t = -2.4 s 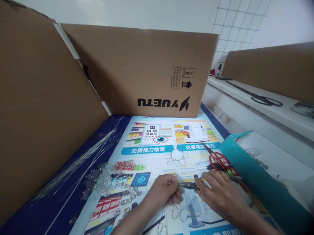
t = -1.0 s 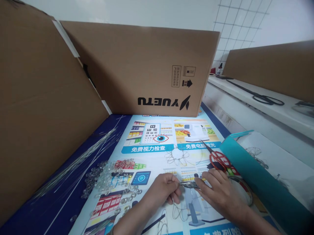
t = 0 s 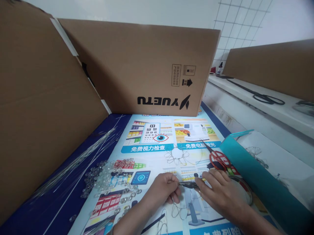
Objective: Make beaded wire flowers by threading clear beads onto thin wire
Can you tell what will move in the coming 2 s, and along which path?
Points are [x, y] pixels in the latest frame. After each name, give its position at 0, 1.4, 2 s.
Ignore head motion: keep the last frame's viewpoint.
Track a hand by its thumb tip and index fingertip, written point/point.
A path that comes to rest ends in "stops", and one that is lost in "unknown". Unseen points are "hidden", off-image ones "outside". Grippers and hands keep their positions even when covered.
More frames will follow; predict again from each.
yellow-handled needle-nose pliers: [192, 185] [192, 186] [197, 176]
right hand: [202, 187]/[197, 180] [204, 187]/[197, 183] [205, 179]/[202, 173]

